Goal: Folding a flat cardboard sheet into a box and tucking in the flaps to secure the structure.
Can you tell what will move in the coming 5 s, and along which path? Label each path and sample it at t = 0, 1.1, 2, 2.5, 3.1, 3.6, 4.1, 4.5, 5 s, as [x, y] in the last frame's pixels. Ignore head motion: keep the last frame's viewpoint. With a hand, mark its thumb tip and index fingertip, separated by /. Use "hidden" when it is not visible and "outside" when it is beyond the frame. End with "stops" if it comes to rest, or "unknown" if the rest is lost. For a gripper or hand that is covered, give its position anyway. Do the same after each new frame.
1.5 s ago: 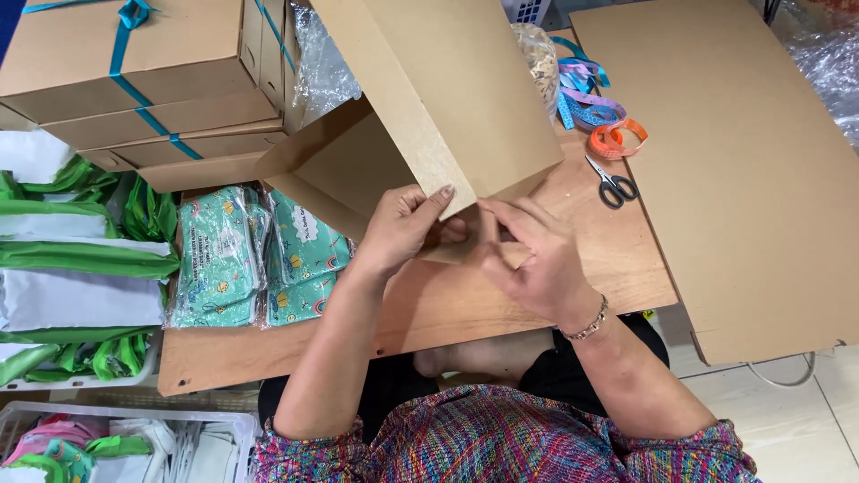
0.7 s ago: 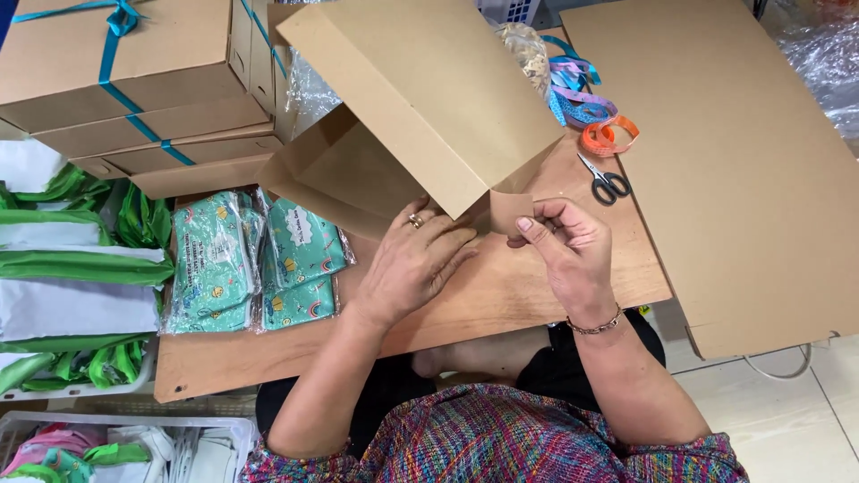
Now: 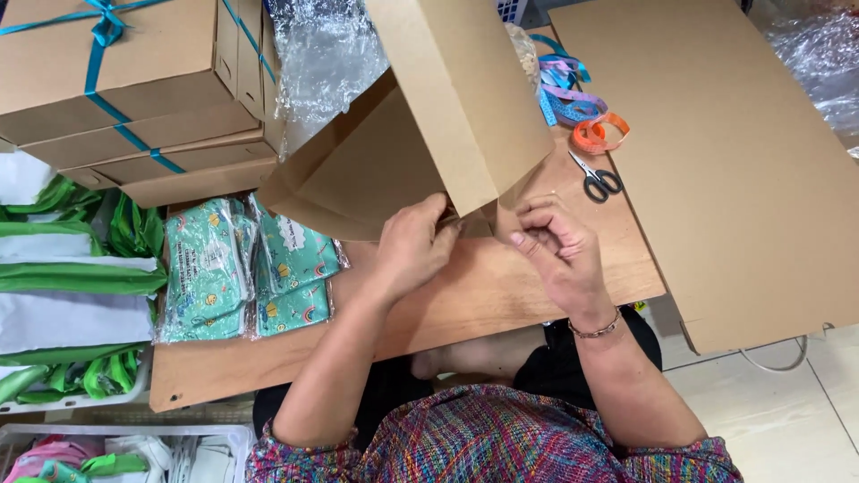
brown cardboard box with hinged lid: [423, 121] [425, 123] [428, 122] [444, 124] [451, 131] [448, 137] [426, 127] [432, 130] [436, 134]
left hand: [451, 230]/[454, 223] [432, 210]/[441, 207] [460, 247]/[456, 216] [450, 245]/[455, 244] [456, 242]/[442, 237] [467, 238]/[463, 242] [479, 248]/[466, 236] [479, 247]/[456, 232] [465, 243]/[419, 225]
right hand: [511, 232]/[517, 226] [455, 280]/[479, 232] [481, 226]/[471, 209] [456, 213]/[445, 212] [468, 178]/[476, 180] [480, 215]/[489, 210] [442, 223]/[445, 221] [435, 241]/[438, 235] [503, 212]/[534, 165]

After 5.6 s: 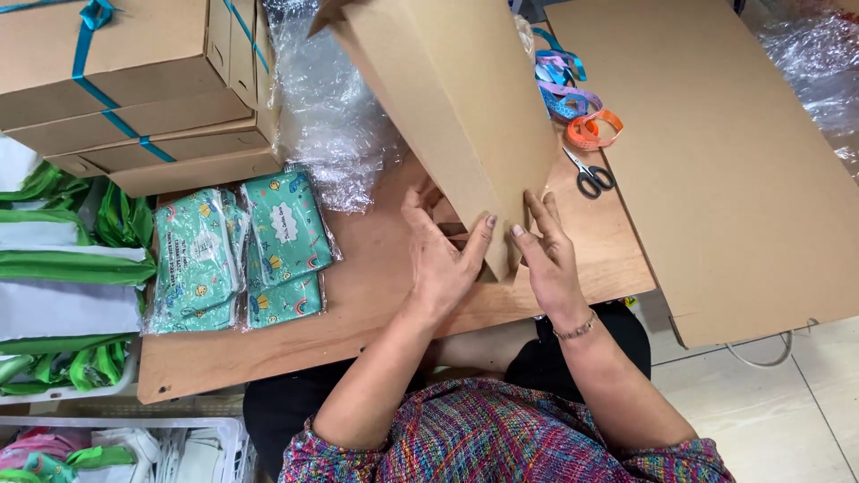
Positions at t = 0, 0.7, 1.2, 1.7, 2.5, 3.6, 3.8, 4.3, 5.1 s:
brown cardboard box with hinged lid: [443, 121] [433, 120] [424, 121] [423, 122] [429, 121] [427, 127] stops
left hand: [488, 218]/[423, 184] [469, 233]/[447, 221] [466, 245]/[455, 224] [455, 249]/[452, 236] [457, 245]/[444, 230] [441, 248]/[436, 241] [444, 250]/[438, 242] [449, 253]/[445, 242] [450, 241]/[440, 231]
right hand: [520, 231]/[528, 195] [480, 253]/[484, 245] [476, 249]/[481, 255] [466, 257]/[469, 255] [461, 246]/[473, 249] [459, 251]/[467, 256] [461, 251]/[467, 258] [456, 263]/[459, 252] [455, 265]/[458, 270]

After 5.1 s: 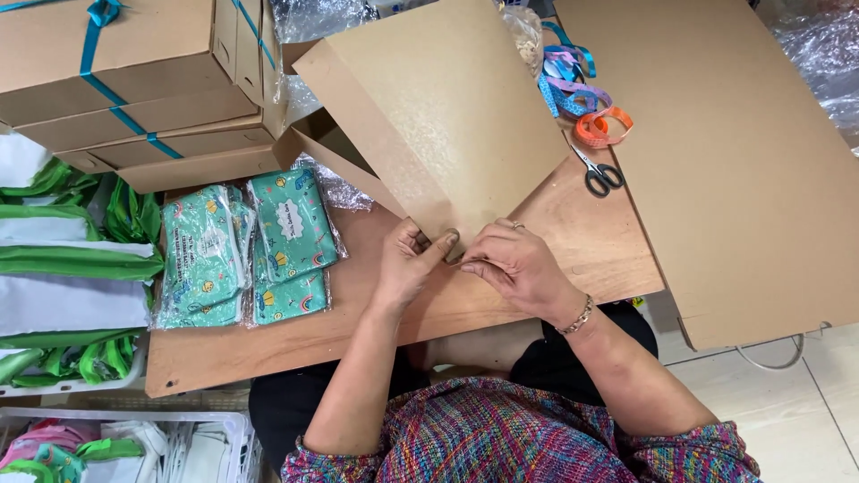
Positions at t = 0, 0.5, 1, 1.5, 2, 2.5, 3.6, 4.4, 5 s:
left hand: [456, 239]/[446, 228] [461, 255]/[456, 246] [468, 251]/[459, 239] [438, 226]/[447, 231] [458, 226]/[455, 221] [475, 238]/[463, 227] [449, 222]/[452, 238] [461, 243]/[456, 236] [468, 240]/[463, 234]
right hand: [462, 263]/[465, 269] [473, 257]/[472, 261] [472, 236]/[475, 239] [474, 252]/[479, 241] [480, 228]/[487, 226] [482, 227]/[489, 224] [478, 236]/[494, 236] [491, 240]/[494, 244] [494, 249]/[495, 246]

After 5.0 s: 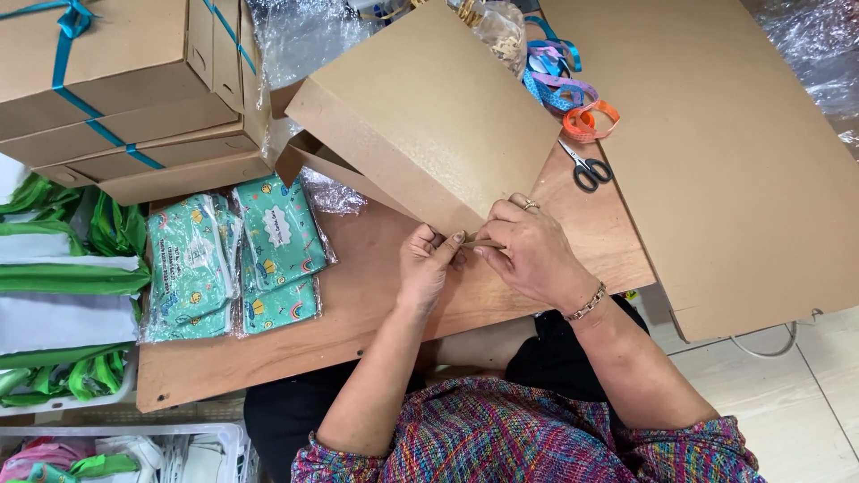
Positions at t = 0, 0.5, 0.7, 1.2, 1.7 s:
right hand: [483, 248]/[483, 245] [487, 243]/[484, 239] [483, 237]/[482, 237] [484, 227]/[485, 230] [486, 229]/[486, 227]

